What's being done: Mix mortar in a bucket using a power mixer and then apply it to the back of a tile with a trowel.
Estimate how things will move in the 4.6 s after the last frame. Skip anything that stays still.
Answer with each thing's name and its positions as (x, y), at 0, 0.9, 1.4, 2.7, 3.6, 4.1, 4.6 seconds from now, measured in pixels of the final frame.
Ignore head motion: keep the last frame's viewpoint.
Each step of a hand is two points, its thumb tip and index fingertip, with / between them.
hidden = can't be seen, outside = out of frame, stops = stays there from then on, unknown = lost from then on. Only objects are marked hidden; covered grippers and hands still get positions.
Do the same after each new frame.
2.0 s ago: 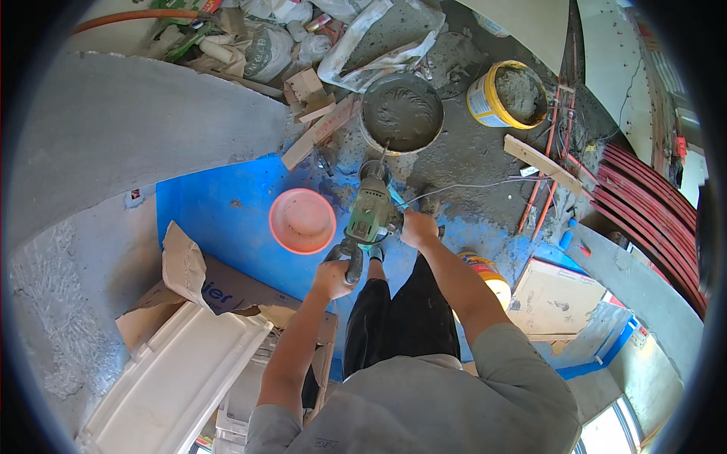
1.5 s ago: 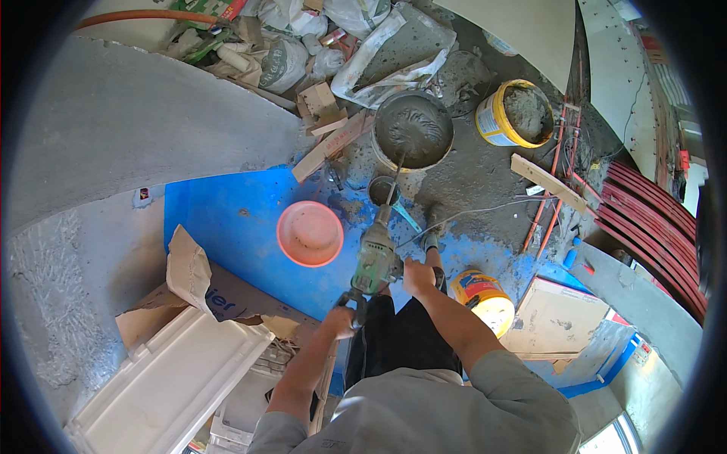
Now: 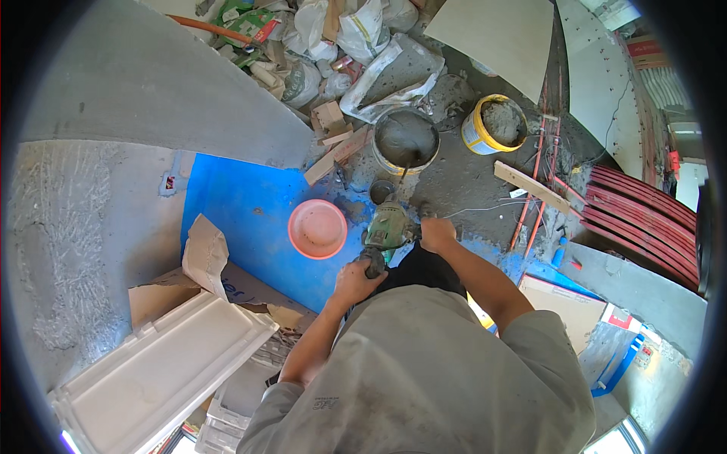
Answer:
green power mixer with paddle: (387, 227) (471, 145) (466, 156) (490, 145) (455, 132) (479, 140) (464, 146)
left hand: (385, 276)/(370, 274) (443, 139)/(441, 147) (436, 141)/(455, 143) (464, 140)/(479, 132) (422, 132)/(440, 122) (449, 138)/(464, 131) (433, 151)/(448, 141)
right hand: (426, 239)/(428, 230) (503, 166)/(503, 156) (503, 163)/(499, 153) (524, 148)/(520, 140) (492, 116)/(489, 114) (518, 133)/(512, 125) (504, 133)/(498, 121)

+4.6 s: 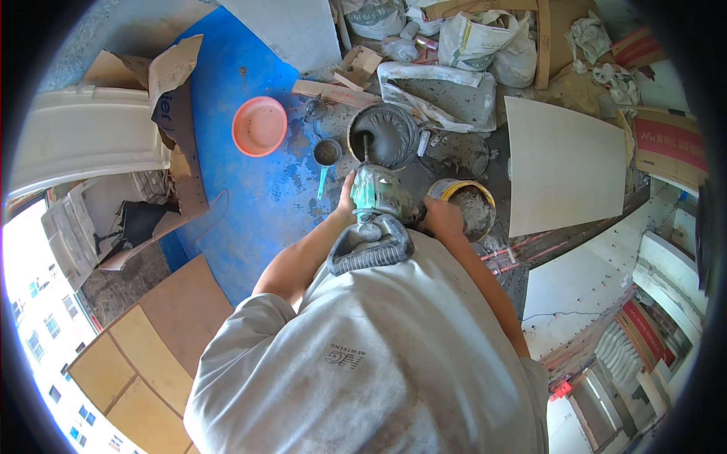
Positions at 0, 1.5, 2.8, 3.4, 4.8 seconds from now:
green power mixer with paddle: (377, 194) (410, 182) (418, 165) (436, 193) (365, 186)
left hand: (351, 170)/(374, 176) (412, 216)/(403, 204) (444, 196)/(424, 188) (464, 231)/(439, 219) (341, 195)/(328, 204)
right hand: (421, 224)/(429, 211) (432, 217)/(444, 209) (424, 193)/(431, 191) (434, 227)/(443, 223) (387, 197)/(386, 198)

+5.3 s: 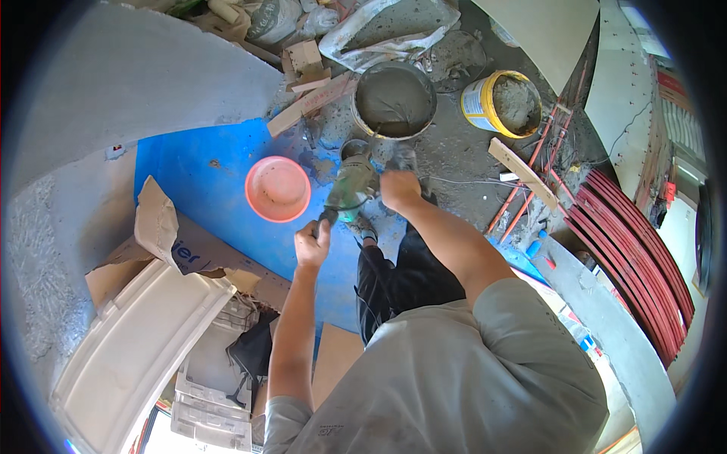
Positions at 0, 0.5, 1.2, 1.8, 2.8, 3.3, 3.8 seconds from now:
green power mixer with paddle: (352, 185) (338, 184) (346, 209) (350, 229) (347, 233) (357, 257) (436, 245)
left hand: (327, 220)/(320, 233) (311, 224)/(303, 228) (328, 267)/(318, 266) (339, 289)/(332, 287) (333, 292)/(334, 287) (346, 318)/(335, 310) (477, 335)/(452, 325)
right hand: (389, 188)/(390, 186) (376, 205)/(379, 196) (379, 226)/(383, 218) (381, 247)/(382, 237) (374, 255)/(375, 244) (402, 258)/(402, 248) (464, 245)/(471, 227)

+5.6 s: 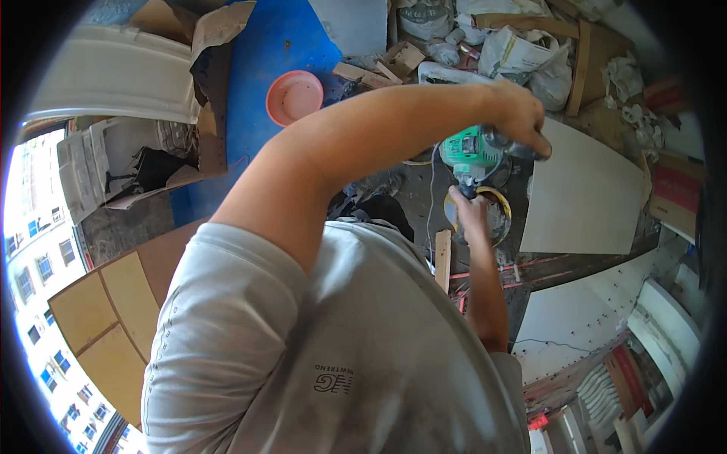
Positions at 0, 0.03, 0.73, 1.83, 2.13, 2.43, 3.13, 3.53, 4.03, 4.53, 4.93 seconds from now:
green power mixer with paddle: (469, 151) (471, 153) (373, 198) (334, 242) (321, 253) (307, 244) (312, 228) (312, 223) (311, 213) (318, 217) (333, 215)
left hand: (548, 157)/(528, 132) (549, 158)/(529, 132) (366, 139)/(371, 160) (341, 200)/(351, 211) (328, 211)/(337, 221) (276, 233)/(280, 234) (269, 227)/(268, 230) (269, 234)/(267, 234) (273, 242)/(270, 239) (273, 238)/(271, 235) (282, 239)/(280, 236)
right hand: (455, 187)/(459, 204) (451, 187)/(456, 205) (366, 223)/(376, 212) (368, 222)/(370, 222) (343, 197)/(339, 201) (325, 196)/(327, 197) (321, 185)/(323, 185) (315, 185)/(316, 185) (292, 181)/(294, 181) (293, 191)/(295, 190) (304, 192)/(305, 188)

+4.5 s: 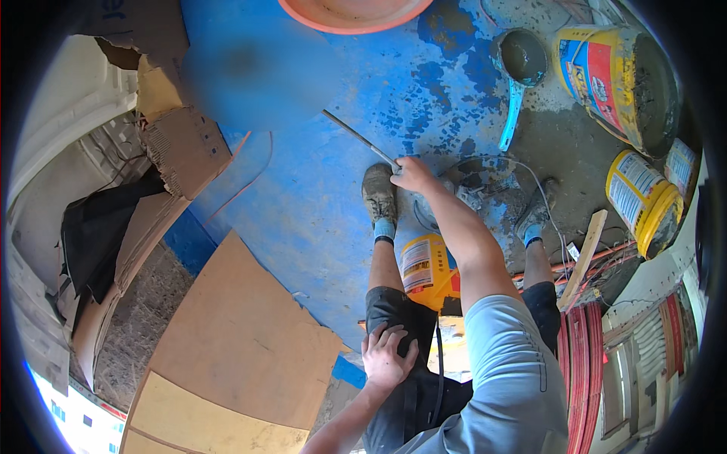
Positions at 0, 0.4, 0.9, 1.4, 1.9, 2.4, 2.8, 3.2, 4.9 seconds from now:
green power mixer with paddle: (437, 204) (466, 197) (447, 205) stops
teal plastic ladle: (521, 66) (521, 66) (521, 66) (521, 66) (521, 66) (521, 66) (521, 66) (521, 66) (486, 78)
left hand: (413, 343)/(405, 334) (432, 338)/(425, 330) (580, 453)/(574, 438) unknown
right hand: (395, 178)/(397, 171) (420, 176)/(416, 164) (621, 337)/(618, 325) (621, 390)/(619, 389) (610, 397)/(606, 396) (616, 381)/(612, 378) (649, 363)/(648, 361) (665, 358)/(663, 358) unknown

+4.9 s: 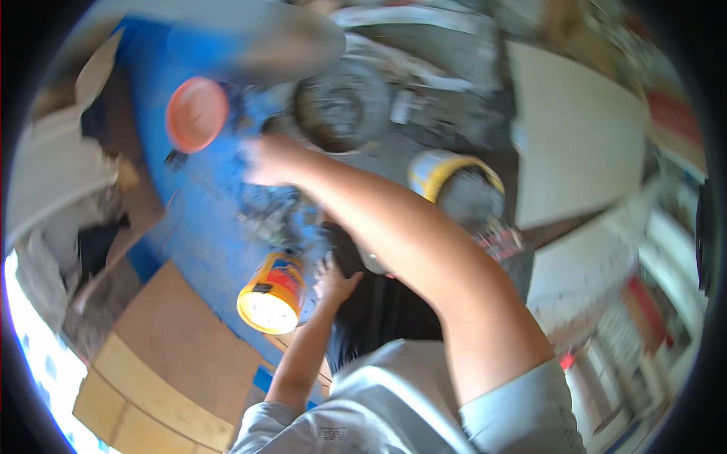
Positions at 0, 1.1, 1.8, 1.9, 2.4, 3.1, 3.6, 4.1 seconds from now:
teal plastic ladle: (274, 131) (358, 68) (339, 79) (342, 79) (471, 85) (625, 168) (599, 150) (369, 89)
left hand: (368, 271)/(337, 246) (339, 217)/(330, 213) (348, 214)/(337, 211) (352, 214)/(341, 212) (367, 222)/(354, 218) (381, 225)/(368, 221) (381, 220)/(367, 215) (358, 213)/(347, 211)
right hand: (256, 169)/(264, 158) (359, 131)/(366, 112) (339, 114)/(342, 113) (353, 118)/(351, 116) (481, 153)/(473, 146) (600, 183)/(611, 179) (576, 182)/(576, 190) (343, 104)/(351, 103)

